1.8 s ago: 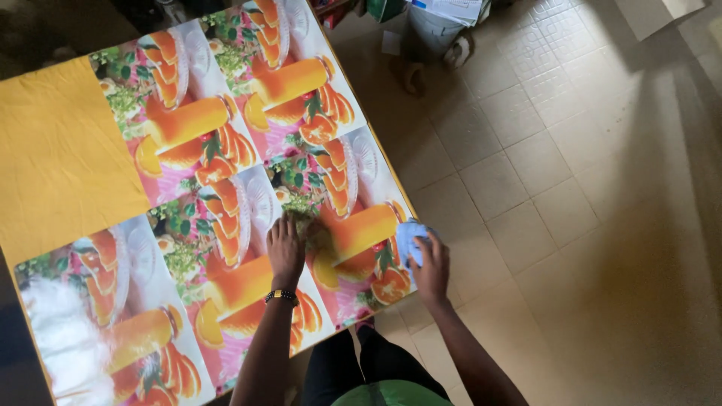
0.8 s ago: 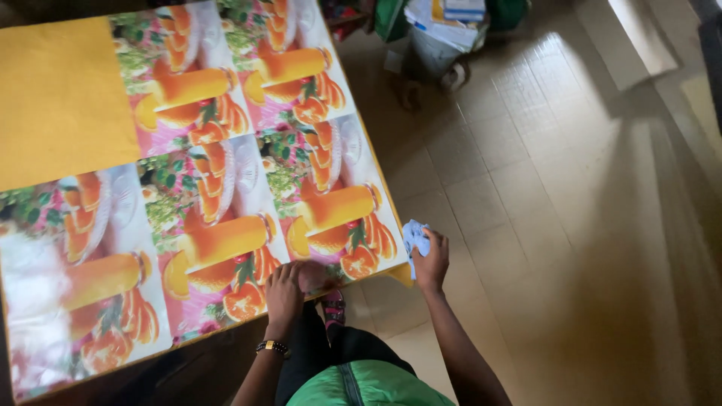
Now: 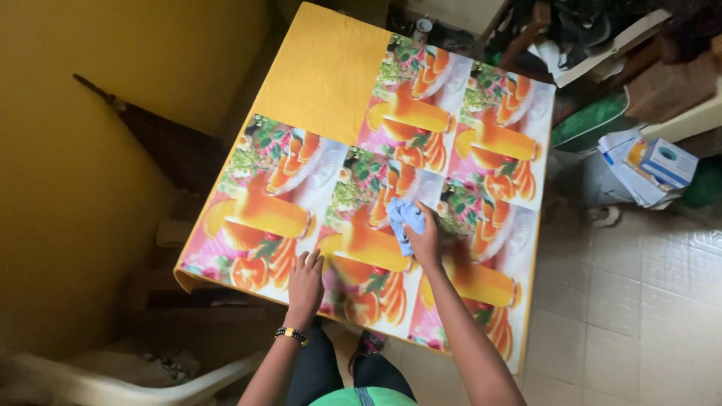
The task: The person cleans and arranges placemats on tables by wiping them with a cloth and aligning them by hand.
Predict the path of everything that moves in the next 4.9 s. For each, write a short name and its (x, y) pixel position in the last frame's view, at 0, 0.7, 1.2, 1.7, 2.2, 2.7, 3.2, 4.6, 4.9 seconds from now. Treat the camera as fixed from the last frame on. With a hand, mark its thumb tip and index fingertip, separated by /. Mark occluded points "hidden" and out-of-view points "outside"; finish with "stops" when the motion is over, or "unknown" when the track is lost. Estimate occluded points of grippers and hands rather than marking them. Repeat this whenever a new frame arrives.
light blue cloth: (404, 222) (365, 188) (383, 180) (362, 160) (340, 239) (314, 245) (313, 261) (329, 278) (252, 246)
left hand: (316, 272)/(320, 257) (284, 243)/(294, 234) (297, 224)/(305, 211) (303, 224)/(304, 215) (289, 226)/(299, 214) (288, 267)/(289, 257) (283, 276)/(291, 265) (238, 274)/(233, 256) (217, 249)/(204, 225)
right hand: (407, 228)/(417, 206) (364, 202)/(366, 185) (378, 194)/(384, 175) (359, 162)/(368, 153) (344, 260)/(334, 244) (325, 259)/(313, 246) (320, 280)/(312, 266) (335, 270)/(341, 256) (255, 255)/(256, 235)

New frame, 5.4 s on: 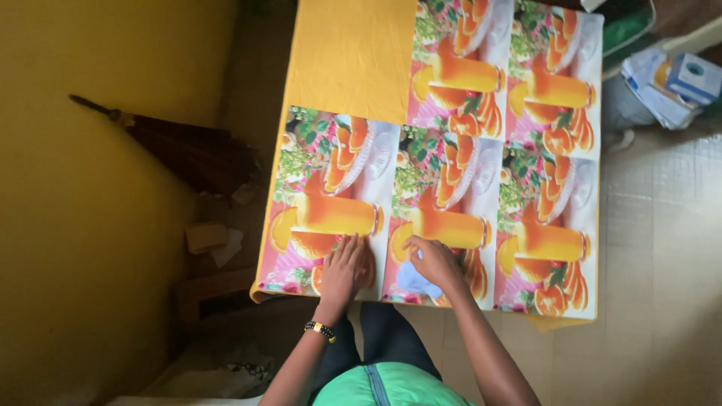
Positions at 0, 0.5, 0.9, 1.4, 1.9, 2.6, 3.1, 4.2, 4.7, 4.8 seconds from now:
light blue cloth: (416, 280) (432, 306) (427, 310) (404, 312) (406, 312) (404, 312) (405, 307) (346, 233) (318, 206) (321, 186)
left hand: (360, 270)/(360, 239) (370, 279)/(373, 250) (368, 297)/(373, 249) (368, 300)/(379, 258) (375, 285)/(386, 273) (378, 284)/(385, 274) (378, 295)/(376, 255) (358, 274)/(333, 242) (327, 251)/(295, 224) (327, 247)/(293, 216)
right hand: (412, 255)/(408, 249) (383, 305)/(393, 282) (391, 299)/(398, 293) (401, 298)/(404, 293) (400, 297)/(403, 293) (400, 295)/(404, 291) (388, 302)/(389, 284) (357, 255)/(344, 234) (335, 217)/(313, 210) (335, 200)/(318, 188)

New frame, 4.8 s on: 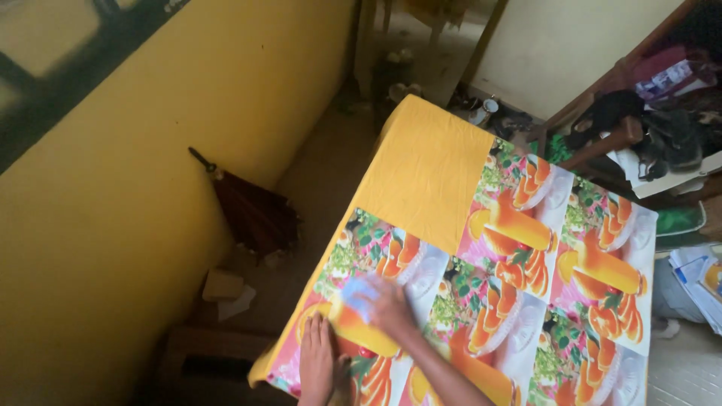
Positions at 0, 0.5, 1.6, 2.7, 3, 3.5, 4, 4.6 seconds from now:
light blue cloth: (360, 294) (339, 259) (388, 268) (334, 314) (296, 398) (289, 391) (332, 401) outside
left hand: (346, 359)/(325, 316) (341, 359)/(324, 309) (320, 354)/(307, 324) (270, 390)/(266, 390) (266, 394)/(267, 388) outside/(256, 391) outside/(304, 376) outside/(316, 382)
right hand: (369, 312)/(357, 296) (347, 271)/(337, 260) (385, 288)/(390, 270) (339, 329)/(336, 310) outside outside outside outside

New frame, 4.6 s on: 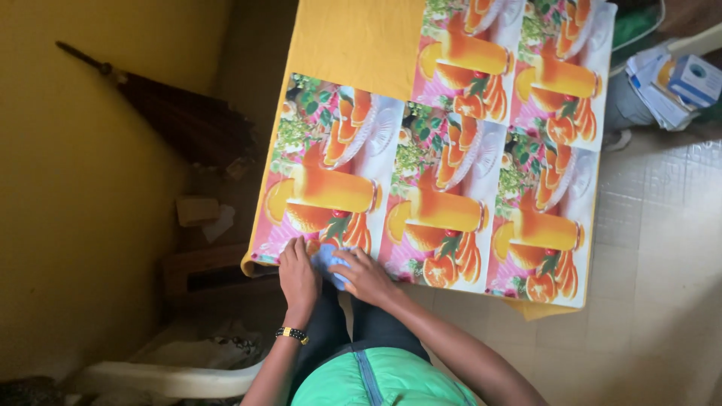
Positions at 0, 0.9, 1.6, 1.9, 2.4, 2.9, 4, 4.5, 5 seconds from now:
light blue cloth: (329, 263) (379, 312) (383, 312) (385, 312) (386, 311) (387, 310) (381, 312) stops
left hand: (310, 267)/(300, 237) (356, 277)/(361, 262) (353, 278)/(357, 270) (351, 279)/(357, 268) (349, 279)/(357, 267) (355, 273)/(357, 264) (358, 240)/(345, 207) (359, 241)/(346, 206) (360, 258)/(359, 226)
right hand: (346, 282)/(332, 267) (367, 281)/(377, 272) (375, 275)/(379, 274) (378, 275)/(381, 275) (380, 276)/(384, 275) (380, 276)/(384, 275) (376, 280)/(381, 281) (376, 277)/(380, 278) (368, 274)/(375, 276)

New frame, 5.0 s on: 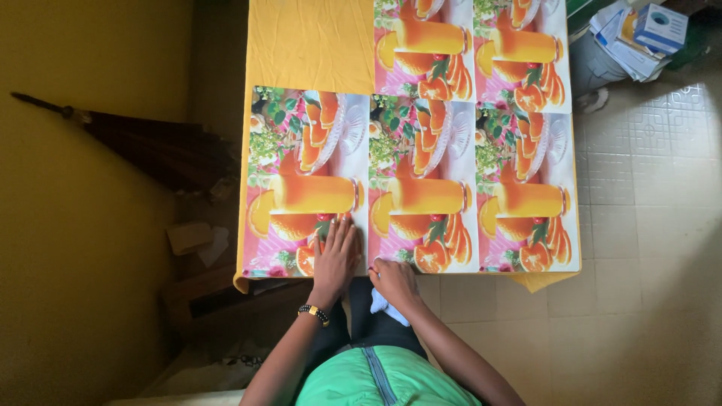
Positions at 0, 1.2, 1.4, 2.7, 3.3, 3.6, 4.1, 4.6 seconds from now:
light blue cloth: (386, 304) (375, 260) (407, 216) (406, 173) (313, 192) (314, 215) (382, 235) (572, 342)
orange juice print placemat: (423, 185) (421, 201) stops
orange juice print placemat: (307, 182) (299, 201) stops
left hand: (358, 256)/(352, 225) (358, 283)/(355, 232) (364, 277)/(351, 232) (351, 251)/(355, 230) (323, 237)/(322, 228) (286, 223)/(286, 209) (377, 241)/(366, 215) (568, 345)/(556, 330)
right hand: (370, 271)/(377, 271) (386, 274)/(374, 262) (410, 229)/(411, 211) (406, 190)/(406, 171) (314, 188)/(310, 164) (322, 209)/(319, 185) (402, 246)/(407, 213) (587, 364)/(592, 335)

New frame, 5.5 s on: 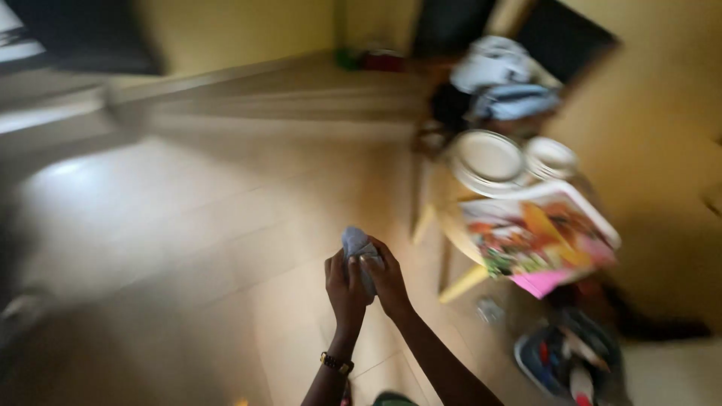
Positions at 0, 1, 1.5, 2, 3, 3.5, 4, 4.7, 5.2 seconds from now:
light blue cloth: (360, 255) (451, 339) (466, 380) (461, 369) (411, 347) (372, 336) (380, 339) (397, 352) (447, 335)
orange juice print placemat: (539, 235) (539, 235) (539, 235) (539, 235) (539, 235) (539, 235) (539, 235) (504, 215) (584, 195)
small stack of fruit print coasters: (496, 239) (496, 239) (536, 279) (523, 296) (436, 307) (390, 306) (399, 325) (392, 286) (392, 286)
left hand: (352, 259)/(349, 248) (431, 287)/(433, 287) (491, 313)/(500, 303) (492, 318)/(506, 308) (423, 291)/(423, 289) (384, 276)/(386, 272) (388, 296)/(391, 298) (407, 324)/(408, 327) (456, 308)/(451, 318)
right hand: (365, 258)/(365, 240) (480, 341)/(486, 334) (494, 363)/(504, 360) (489, 357)/(494, 359) (435, 331)/(435, 330) (397, 316)/(398, 315) (409, 330)/(417, 335) (428, 365)/(427, 361) (476, 343)/(468, 343)

